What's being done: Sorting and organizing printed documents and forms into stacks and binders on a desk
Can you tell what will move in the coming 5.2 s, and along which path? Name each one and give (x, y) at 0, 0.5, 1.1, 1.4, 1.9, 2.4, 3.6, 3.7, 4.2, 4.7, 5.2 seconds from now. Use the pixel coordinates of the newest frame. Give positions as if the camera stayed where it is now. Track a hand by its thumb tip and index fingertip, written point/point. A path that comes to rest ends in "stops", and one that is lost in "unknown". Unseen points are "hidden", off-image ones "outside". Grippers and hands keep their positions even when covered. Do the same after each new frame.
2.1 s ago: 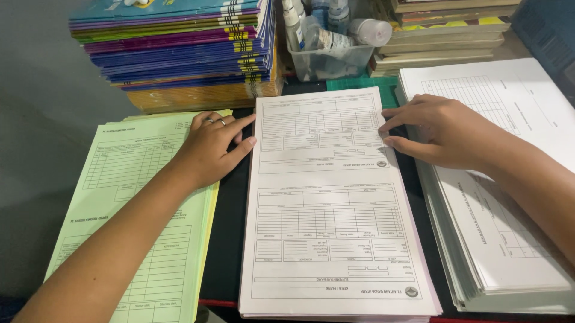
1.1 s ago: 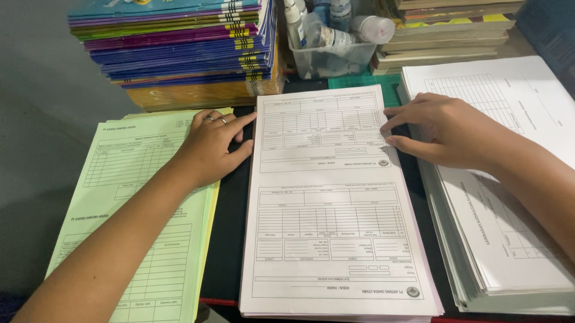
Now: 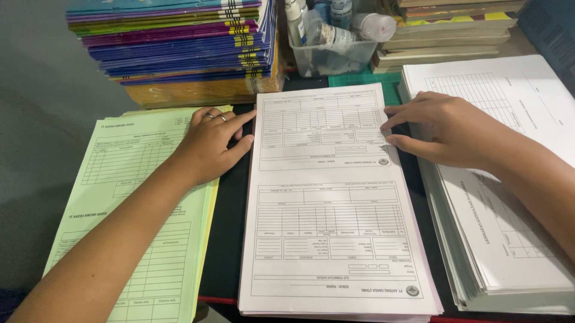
white printed form with round logos: (328, 188) (331, 187) (328, 188) (328, 188) (327, 187) (329, 187) (331, 188) (330, 186) (335, 115) (331, 186) (328, 187)
left hand: (250, 137)/(259, 111) (253, 136)/(258, 110) (261, 151)/(259, 109) (261, 154)/(258, 109) (262, 152)/(259, 108) (260, 150)/(259, 109) (266, 159)/(277, 133) (266, 161)/(276, 140) (264, 143)/(247, 154) (264, 171)/(274, 144) (265, 171)/(274, 143)
right hand: (394, 142)/(384, 129) (394, 142)/(384, 129) (395, 142)/(384, 131) (395, 142)/(384, 132) (395, 142)/(384, 131) (394, 142)/(384, 131) (398, 142)/(388, 131) (397, 143)/(387, 132) (414, 142)/(399, 131) (394, 143)/(385, 132) (394, 144)/(384, 131)

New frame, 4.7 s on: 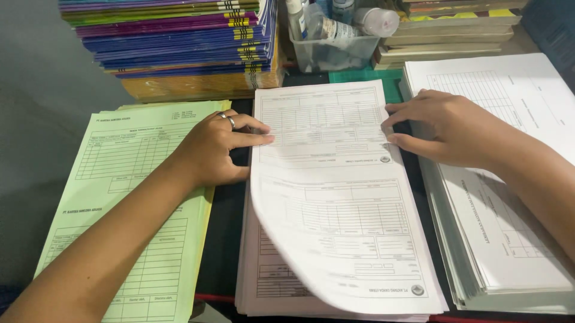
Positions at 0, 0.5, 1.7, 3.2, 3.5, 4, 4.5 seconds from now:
left hand: (263, 168)/(273, 141) (264, 168)/(273, 139) (248, 130)/(260, 112) (247, 130)/(257, 118) (248, 130)/(258, 120) (247, 134)/(258, 121) (240, 149)/(258, 121)
right hand: (396, 141)/(386, 130) (395, 141)/(385, 128) (393, 140)/(383, 128) (387, 148)/(378, 123) (385, 154)/(378, 122) (395, 153)/(385, 124) (399, 147)/(388, 129)

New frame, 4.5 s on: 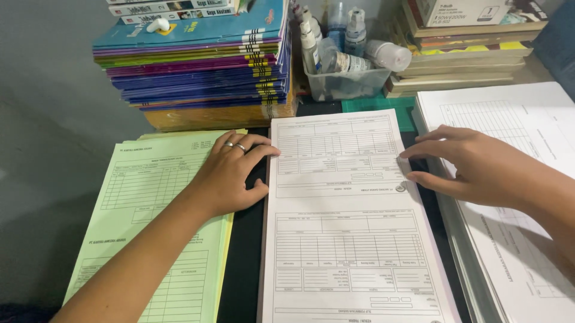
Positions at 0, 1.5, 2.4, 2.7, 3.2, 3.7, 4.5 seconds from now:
left hand: (260, 181)/(277, 153) (256, 173)/(274, 151) (303, 211)/(285, 147) (297, 316)/(309, 215) (304, 306)/(312, 220) (382, 234)/(416, 143) (467, 219)/(484, 148)
right hand: (416, 179)/(404, 160) (409, 187)/(398, 162) (428, 189)/(413, 160) (424, 259)/(406, 196) outside/(463, 250) unknown

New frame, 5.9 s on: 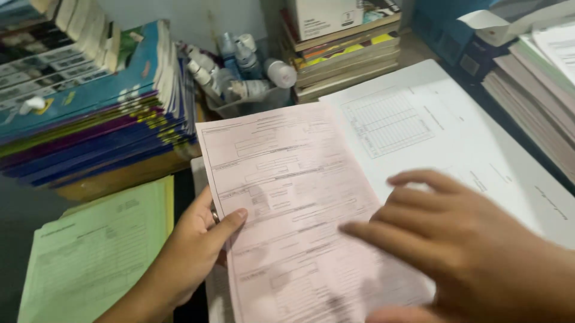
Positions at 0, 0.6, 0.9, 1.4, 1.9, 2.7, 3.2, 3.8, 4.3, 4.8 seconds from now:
white printed form with round logos: (211, 278) (211, 278) (211, 278) (211, 278) (211, 278) (211, 278) (211, 278) (211, 278) (211, 278) (368, 295)
pink vehicle control form: (301, 224) (260, 230) (266, 236) (270, 235) (272, 235) (281, 236) (281, 229) (276, 227) stops
left hand: (245, 211)/(247, 185) (212, 219)/(192, 170) (218, 232)/(212, 198) (212, 227)/(205, 235) (199, 204)/(187, 171) outside/(386, 288) (345, 295)/(367, 286) (345, 276)/(370, 259) (340, 273)/(358, 288) outside/(353, 305)
right hand: (366, 310)/(339, 230) (328, 200)/(317, 175) (322, 203)/(309, 173) (328, 201)/(315, 175) (324, 204)/(313, 167) (335, 189)/(318, 163) (339, 192)/(324, 166) (341, 196)/(327, 169) stops

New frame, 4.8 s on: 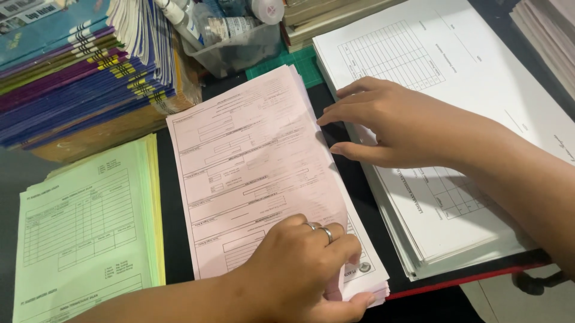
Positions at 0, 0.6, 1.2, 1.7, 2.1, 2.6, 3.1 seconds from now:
white printed form with round logos: (361, 253) (333, 214) (313, 220) (311, 173) (346, 187) (369, 165) (401, 151)
pink vehicle control form: (265, 184) (253, 189) (249, 184) (239, 198) (249, 210) (263, 200) (258, 205)
pink NIP form with dense print: hidden hidden (328, 254) (350, 220) hidden hidden hidden
left hand: (366, 296)/(344, 263) (348, 271)/(309, 260) (335, 238)/(280, 216) (323, 322)/(277, 284) outside/(330, 283) (320, 252)/(329, 179) (330, 250)/(319, 191)
right hand: (337, 155)/(320, 126) (337, 155)/(321, 126) (349, 214)/(329, 205) (328, 176)/(323, 169) (327, 153)/(326, 149) (355, 129)/(343, 126) (520, 108)/(521, 67)

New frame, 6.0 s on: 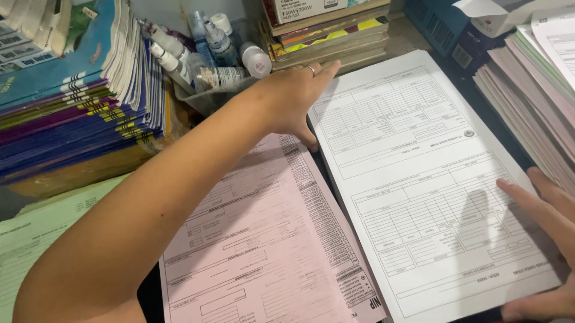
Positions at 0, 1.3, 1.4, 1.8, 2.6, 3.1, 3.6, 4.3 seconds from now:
white printed form with round logos: (422, 175) (424, 168) (424, 167) (421, 167) (405, 160) stops
pink vehicle control form: (247, 247) (247, 247) (247, 247) (247, 247) (247, 247) (242, 241) (244, 234) (238, 242)
pink NIP form with dense print: (328, 224) (328, 224) (328, 224) (328, 224) (328, 224) (327, 224) (327, 249) hidden
left hand: (314, 154)/(337, 59) (315, 151)/(352, 64) (314, 149)/(352, 63) (298, 135)/(352, 67) (142, 266)/(114, 230) (181, 254)/(128, 267) (166, 218)/(127, 252) (175, 262)/outside
right hand: (506, 314)/(508, 180) (487, 303)/(499, 179) (488, 303)/(499, 179) (485, 306)/(491, 179) (315, 200)/(304, 152) (290, 202)/(319, 181) (287, 220)/(311, 210) (282, 239)/(325, 243)

